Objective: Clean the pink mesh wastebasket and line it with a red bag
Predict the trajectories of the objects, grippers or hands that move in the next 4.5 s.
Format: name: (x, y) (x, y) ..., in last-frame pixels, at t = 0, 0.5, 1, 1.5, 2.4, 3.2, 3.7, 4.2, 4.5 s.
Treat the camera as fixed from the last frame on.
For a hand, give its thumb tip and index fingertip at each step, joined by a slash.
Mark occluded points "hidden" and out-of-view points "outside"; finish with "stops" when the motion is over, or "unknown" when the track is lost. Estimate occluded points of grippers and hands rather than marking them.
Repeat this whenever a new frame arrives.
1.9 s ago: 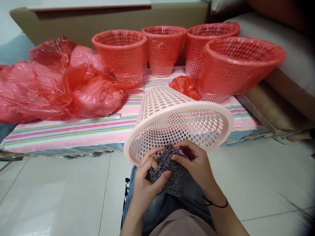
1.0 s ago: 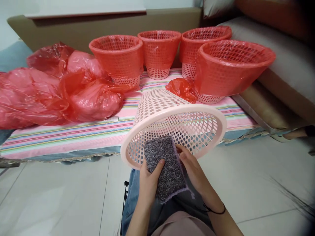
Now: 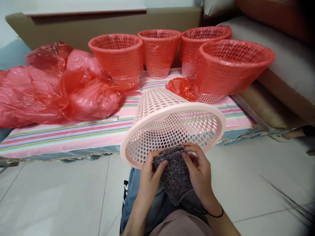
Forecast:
gray scouring pad: (174, 173) (174, 171) (169, 152) (178, 163) (178, 163) (164, 139) (153, 140) (160, 166) (171, 142)
left hand: (165, 159)/(163, 158) (170, 164)/(159, 148) (172, 161)/(165, 146) (181, 170)/(175, 149) (178, 176)/(168, 146) (138, 153)/(112, 143) (134, 152)/(124, 148) (135, 151)/(126, 147) (139, 150)/(132, 141)
right hand: (184, 152)/(184, 152) (181, 152)/(179, 150) (173, 158)/(172, 143) (188, 155)/(168, 149) (185, 162)/(172, 160) (162, 144)/(159, 125) (153, 149)/(149, 133) (167, 184)/(153, 160) (170, 146)/(165, 127)

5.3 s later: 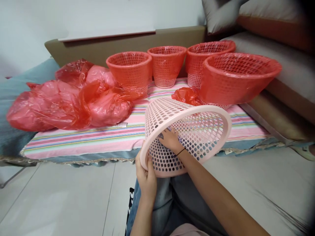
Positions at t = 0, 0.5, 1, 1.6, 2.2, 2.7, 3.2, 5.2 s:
pink mesh wastebasket: (179, 133) (178, 132) (176, 132) (174, 133) (176, 135) (182, 144) (182, 130) (180, 123)
gray scouring pad: (167, 136) (174, 170) (164, 176) (166, 132) (170, 162) (236, 188) (239, 158) (203, 109)
left hand: (150, 156)/(144, 147) (147, 154)/(139, 145) (150, 146)/(134, 129) (152, 162)/(142, 153) (151, 162)/(139, 153) (198, 196)/(211, 181) (161, 139)/(163, 126) (209, 150)/(229, 152)
right hand: (159, 138)/(159, 129) (179, 186)/(167, 164) (170, 189)/(157, 165) (162, 132)/(160, 122) (176, 177)/(166, 159) (224, 188)/(216, 159) (225, 150)/(226, 140) (195, 120)/(201, 102)

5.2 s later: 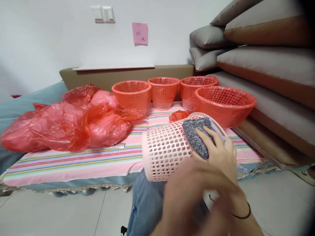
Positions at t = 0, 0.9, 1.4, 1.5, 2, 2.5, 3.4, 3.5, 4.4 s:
pink mesh wastebasket: (180, 147) (179, 148) (180, 141) (179, 140) (178, 138) (176, 135) (176, 139) (177, 137) (175, 151)
gray scouring pad: (199, 136) (206, 133) (167, 142) (188, 132) (187, 142) (207, 139) (223, 140) (232, 143) (210, 152)
left hand: (205, 186)/(222, 187) (155, 145)/(152, 136) (151, 140)/(151, 131) (153, 139)/(153, 131) (157, 151)/(158, 148) (161, 149)/(157, 130) (206, 128)/(202, 120) (208, 127)/(199, 119) (163, 173)/(163, 176)
right hand: (193, 146)/(197, 129) (200, 143)/(205, 128) (168, 153)/(165, 139) (184, 143)/(186, 129) (183, 152)/(184, 139) (201, 146)/(205, 134) (219, 139)/(222, 130) (227, 140)/(233, 131) (201, 159)/(212, 139)

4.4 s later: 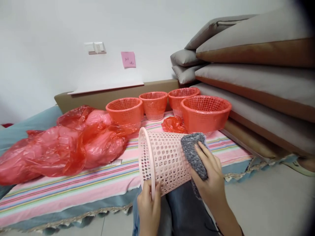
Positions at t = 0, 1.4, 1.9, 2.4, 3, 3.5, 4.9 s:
pink mesh wastebasket: (167, 161) (164, 162) (164, 162) (163, 166) (165, 164) (165, 158) (161, 158)
gray scouring pad: (195, 157) (164, 172) (167, 177) (187, 166) (175, 165) (170, 159) (184, 154)
left hand: (159, 183)/(160, 187) (158, 196)/(164, 205) (159, 182)/(159, 169) (148, 188)/(156, 175) (146, 189)/(152, 179) (151, 180)/(155, 171) (146, 181)/(154, 175)
right hand: (189, 164)/(194, 146) (162, 191)/(158, 167) (168, 194)/(166, 170) (183, 159)/(184, 145) (171, 165)/(169, 149) (163, 166)/(163, 149) (180, 146)/(181, 137)

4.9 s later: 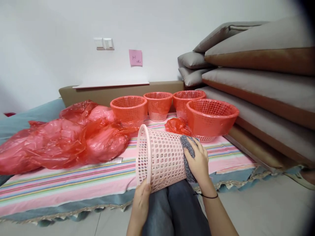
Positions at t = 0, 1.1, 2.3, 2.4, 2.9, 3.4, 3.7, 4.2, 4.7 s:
pink mesh wastebasket: (165, 158) (168, 156) (161, 132) (161, 131) (160, 127) (160, 128) stops
gray scouring pad: (189, 156) (164, 168) (171, 131) (169, 130) (154, 126) (165, 127) (159, 129) (179, 131) (157, 127)
left hand: (149, 181)/(157, 175) (150, 176)/(158, 173) (147, 143)/(149, 151) (146, 135)/(150, 141) (149, 126)/(151, 130) (149, 131)/(153, 134) (147, 134)/(151, 136) (147, 124)/(149, 122) (151, 130)/(153, 131)
right hand: (186, 147)/(186, 138) (158, 181)/(153, 163) (169, 125)/(169, 118) (167, 124)/(166, 117) (151, 128)/(148, 118) (162, 126)/(162, 119) (158, 128)/(157, 120) (177, 125)/(178, 120) (153, 130)/(151, 120)

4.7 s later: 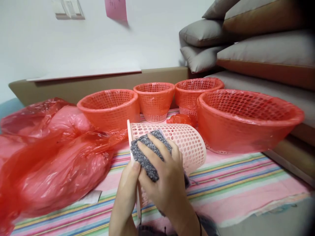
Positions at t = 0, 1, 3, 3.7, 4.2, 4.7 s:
pink mesh wastebasket: (166, 155) (164, 159) outside (195, 230) hidden outside
gray scouring pad: (154, 157) (168, 156) (183, 187) (183, 196) outside outside
left hand: (142, 161)/(146, 158) (140, 162)/(150, 164) outside/(136, 233) unknown
right hand: (145, 163)/(140, 142) (165, 150)/(161, 133) (173, 173)/(166, 150) (171, 186)/(167, 159) (180, 231)/(169, 192) outside

